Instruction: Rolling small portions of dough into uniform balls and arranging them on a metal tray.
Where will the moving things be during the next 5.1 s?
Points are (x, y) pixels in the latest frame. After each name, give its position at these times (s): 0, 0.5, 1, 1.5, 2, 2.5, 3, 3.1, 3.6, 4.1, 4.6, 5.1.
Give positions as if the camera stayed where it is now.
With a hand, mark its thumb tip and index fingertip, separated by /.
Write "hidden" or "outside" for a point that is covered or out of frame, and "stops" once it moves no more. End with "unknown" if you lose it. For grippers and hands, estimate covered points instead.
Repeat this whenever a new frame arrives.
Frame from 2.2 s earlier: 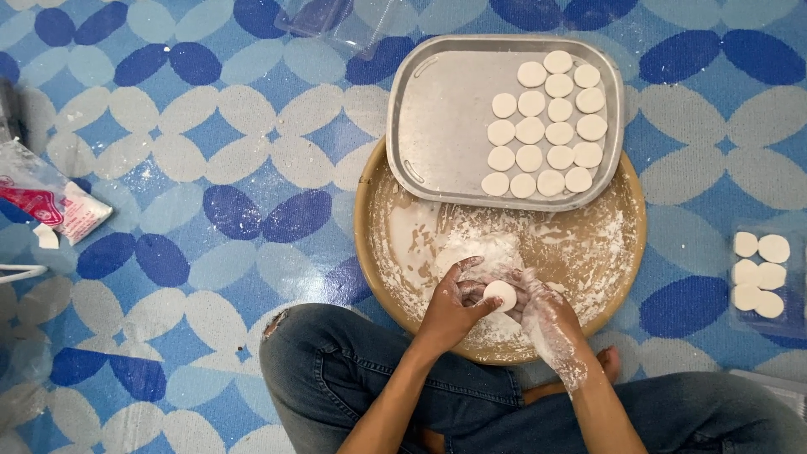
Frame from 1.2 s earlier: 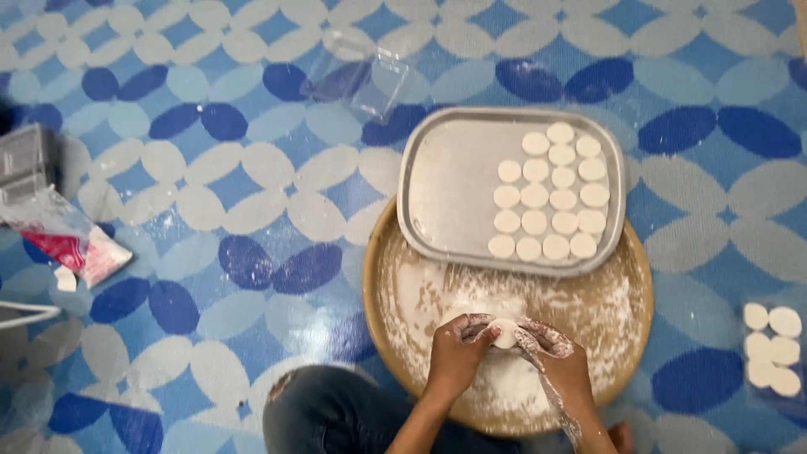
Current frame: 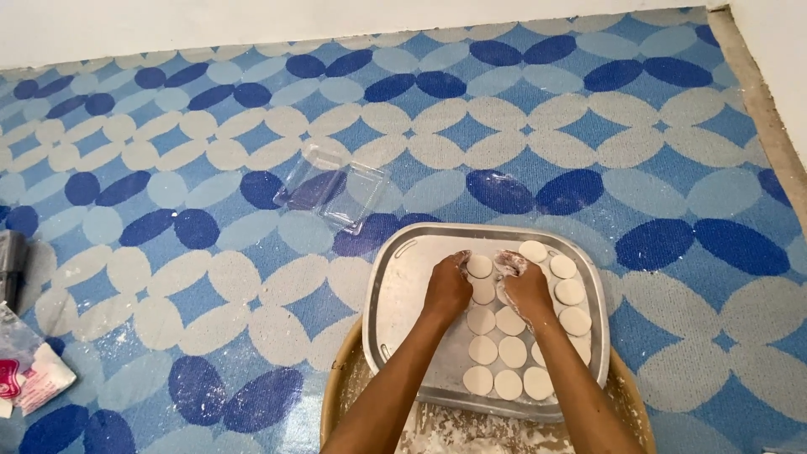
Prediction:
left hand: (461, 275)/(469, 254) (462, 280)/(467, 241) (458, 375)/(457, 336) outside outside outside outside outside outside outside outside outside
right hand: (508, 278)/(497, 259) (579, 374)/(577, 354) unknown

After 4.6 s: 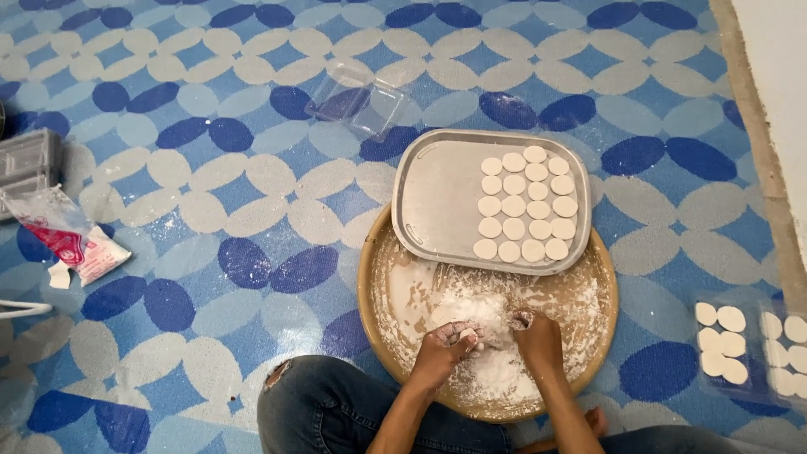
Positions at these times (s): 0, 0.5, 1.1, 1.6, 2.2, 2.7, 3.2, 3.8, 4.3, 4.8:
small white dough ball: (470, 335) (471, 330) (480, 340) (479, 338) (482, 347) (478, 339) (474, 338) (463, 339) hidden hidden
left hand: (474, 342)/(476, 335) (472, 339)/(466, 329) (461, 334)/(481, 319) (474, 341)/(479, 315) (497, 376)/(494, 335) (486, 342)/(490, 327) (467, 323)/(481, 320) (461, 319)/(476, 311) (503, 366)/(504, 341) (496, 363)/(507, 349)
right hand: (513, 331)/(518, 322) (512, 339)/(516, 314) (493, 369)/(487, 331) (496, 374)/(487, 335) (504, 373)/(499, 350) (497, 368)/(512, 342) (541, 344)/(533, 344) (524, 341)/(516, 342) (521, 350)/(508, 333) (520, 346)/(510, 330)

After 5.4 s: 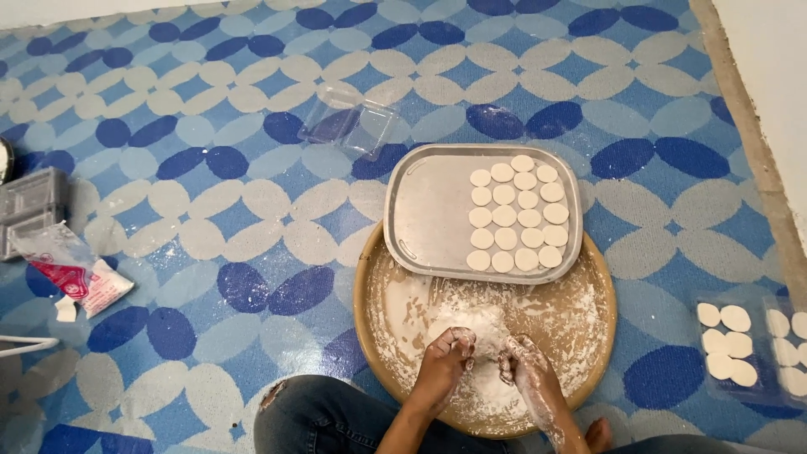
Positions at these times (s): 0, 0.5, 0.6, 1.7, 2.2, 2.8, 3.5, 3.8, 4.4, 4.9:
small white dough ball: (460, 347) (465, 351) (475, 353) hidden (473, 349) (467, 337) (462, 357) (476, 373) (486, 392) (494, 387)
left hand: (466, 342)/(474, 342) (457, 340)/(477, 336) (463, 342)/(480, 343) (467, 345)/(480, 354) (464, 344)/(476, 338) (457, 336)/(462, 333) (455, 333)/(469, 325) (480, 355)/(484, 321) (453, 329)/(512, 321) (466, 329)/(514, 332)
right hand: (520, 355)/(515, 335) (487, 387)/(488, 352) (495, 378)/(490, 349) (491, 383)/(487, 352) (567, 337)/(534, 320) (546, 344)/(525, 336) (543, 336)/(530, 321) (535, 334)/(521, 318) (481, 355)/(483, 299) (497, 346)/(502, 289)

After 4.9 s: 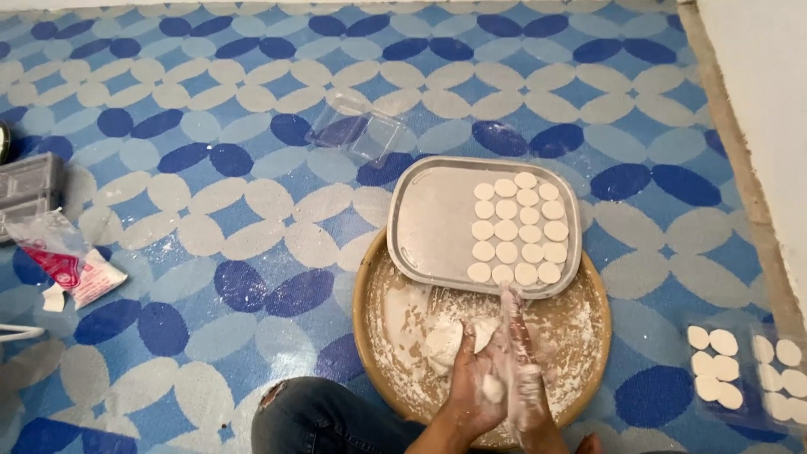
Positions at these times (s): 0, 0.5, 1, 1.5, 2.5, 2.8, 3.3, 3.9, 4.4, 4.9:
small white dough ball: (492, 388) (487, 387) (482, 386) (477, 385) (486, 389) hidden hidden hidden hidden (460, 366)
left hand: (464, 334)/(510, 338) (446, 342)/(478, 322) (437, 339)/(474, 329) (444, 336)/(475, 323) (460, 334)/(505, 324) (462, 340)/(490, 332) (446, 324)/(469, 313) (448, 322)/(462, 318) (446, 323)/(467, 313) (434, 319)/(480, 311)
right hand: (498, 347)/(502, 295) (447, 401)/(446, 328) (468, 383)/(474, 319) (510, 421)/(493, 341) (531, 363)/(512, 295) (480, 385)/(467, 324) (471, 338)/(467, 292) (470, 348)/(478, 300) (466, 342)/(483, 293) (480, 370)/(479, 326)

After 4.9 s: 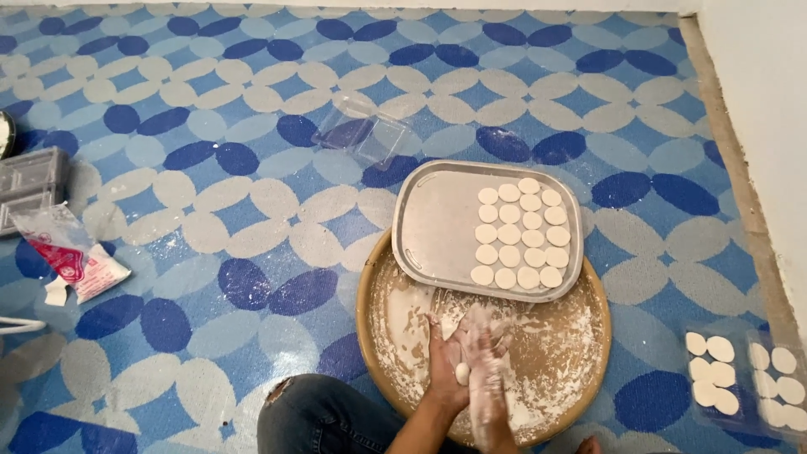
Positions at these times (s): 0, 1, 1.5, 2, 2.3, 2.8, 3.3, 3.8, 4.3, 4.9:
small white dough ball: (463, 373) (472, 375) (461, 353) (473, 379) (482, 377) (496, 373) (496, 378) (488, 385) (508, 382) hidden
left hand: (436, 326)/(482, 319) (439, 331)/(485, 308) (442, 314)/(474, 284) (447, 326)/(484, 316) (455, 337)/(491, 330) (467, 326)/(515, 319) (462, 325)/(509, 315) (451, 326)/(503, 310) (454, 329)/(507, 311) (450, 319)/(491, 297)
right hand: (484, 377)/(482, 334) (487, 369)/(494, 313) (500, 369)/(514, 310) (474, 373)/(474, 335) (482, 368)/(498, 306) (529, 346)/(506, 300) (499, 329)/(490, 286) (502, 365)/(480, 308) (519, 362)/(515, 293) (521, 353)/(501, 301)

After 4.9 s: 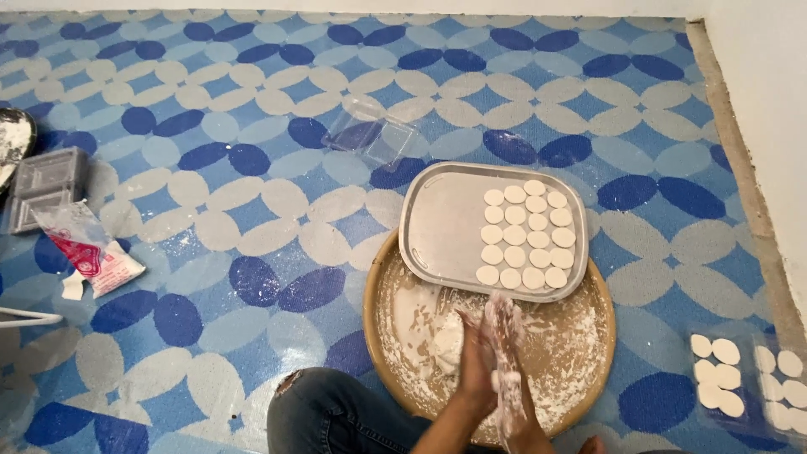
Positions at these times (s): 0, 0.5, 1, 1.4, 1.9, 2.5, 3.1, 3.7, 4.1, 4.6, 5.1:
small white dough ball: hidden hidden hidden hidden hidden (473, 354) (451, 354) (480, 367) (475, 370) (480, 377) (484, 375)
left hand: (456, 316)/(496, 296) (461, 307)/(504, 293) (474, 335)/(505, 330) (475, 345)/(508, 335) (459, 337)/(497, 333) (457, 331)/(486, 334) (446, 339)/(458, 338) (476, 353)/(487, 357) (472, 359)/(484, 356) stops
right hand: (525, 349)/(506, 299) (510, 344)/(530, 308) (489, 349)/(494, 298) (490, 358)/(517, 312) (480, 362)/(497, 320) (516, 374)/(513, 358) (510, 362)/(509, 357) (506, 375)/(512, 359) (492, 381)/(489, 364) (498, 371)/(492, 366) (502, 372)/(515, 364)

